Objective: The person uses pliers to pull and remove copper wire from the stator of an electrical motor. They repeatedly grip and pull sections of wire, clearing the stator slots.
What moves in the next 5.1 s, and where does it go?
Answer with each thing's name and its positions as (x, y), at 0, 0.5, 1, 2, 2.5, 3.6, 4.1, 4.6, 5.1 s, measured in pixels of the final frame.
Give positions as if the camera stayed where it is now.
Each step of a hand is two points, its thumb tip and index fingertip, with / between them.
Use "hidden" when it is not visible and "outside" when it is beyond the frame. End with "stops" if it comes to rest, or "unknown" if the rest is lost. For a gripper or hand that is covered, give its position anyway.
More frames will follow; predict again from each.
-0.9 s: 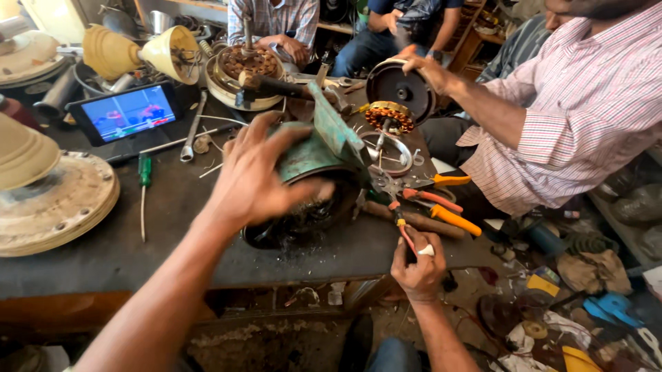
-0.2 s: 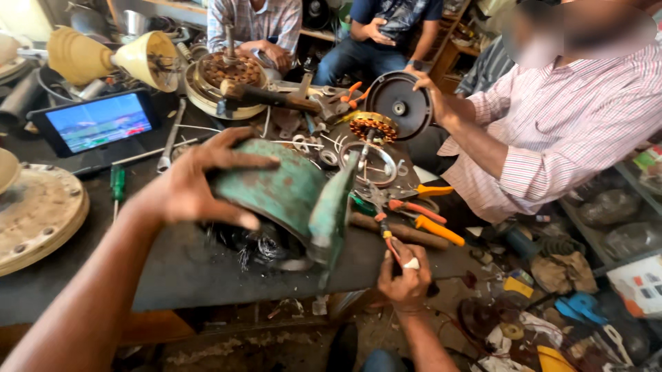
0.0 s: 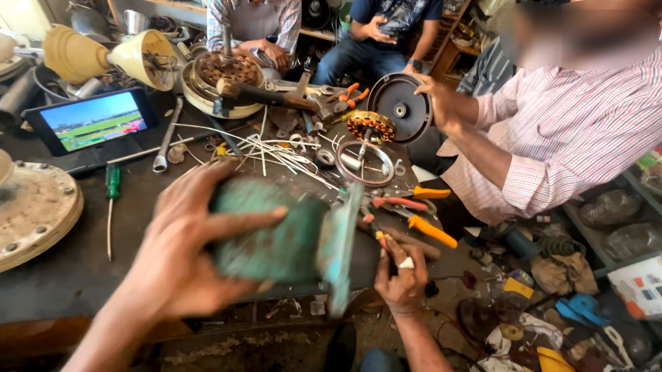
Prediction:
green motor stator housing: (277, 236) (261, 264) (248, 201) (248, 203) (259, 204) (215, 224) (210, 216) (237, 192) (287, 203)
left hand: (254, 287)/(268, 219) (256, 316)/(261, 247) (249, 193)/(258, 138) (225, 269)/(180, 234) (212, 227)/(181, 165) (203, 297)/(150, 226) (169, 277)/(142, 204) (203, 230)/(204, 158) (267, 213)/(324, 174)
right hand: (385, 250)/(387, 236) (386, 251)/(390, 237) (384, 250)/(386, 239) (392, 242)/(396, 234) (389, 248)/(412, 236) (394, 251)/(409, 240) (399, 248)/(411, 235) (393, 246)/(406, 232) (390, 251)/(402, 236)

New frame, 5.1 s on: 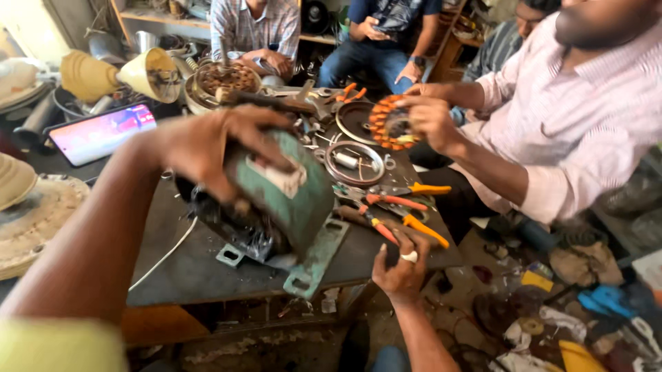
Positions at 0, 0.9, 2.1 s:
green motor stator housing: (267, 202) (278, 212) (279, 208)
left hand: (248, 213)/(302, 171) (247, 244)/(271, 185) (316, 203)/(309, 149)
right hand: (385, 245)/(396, 229) (393, 251)/(407, 233) (366, 256)/(381, 242)

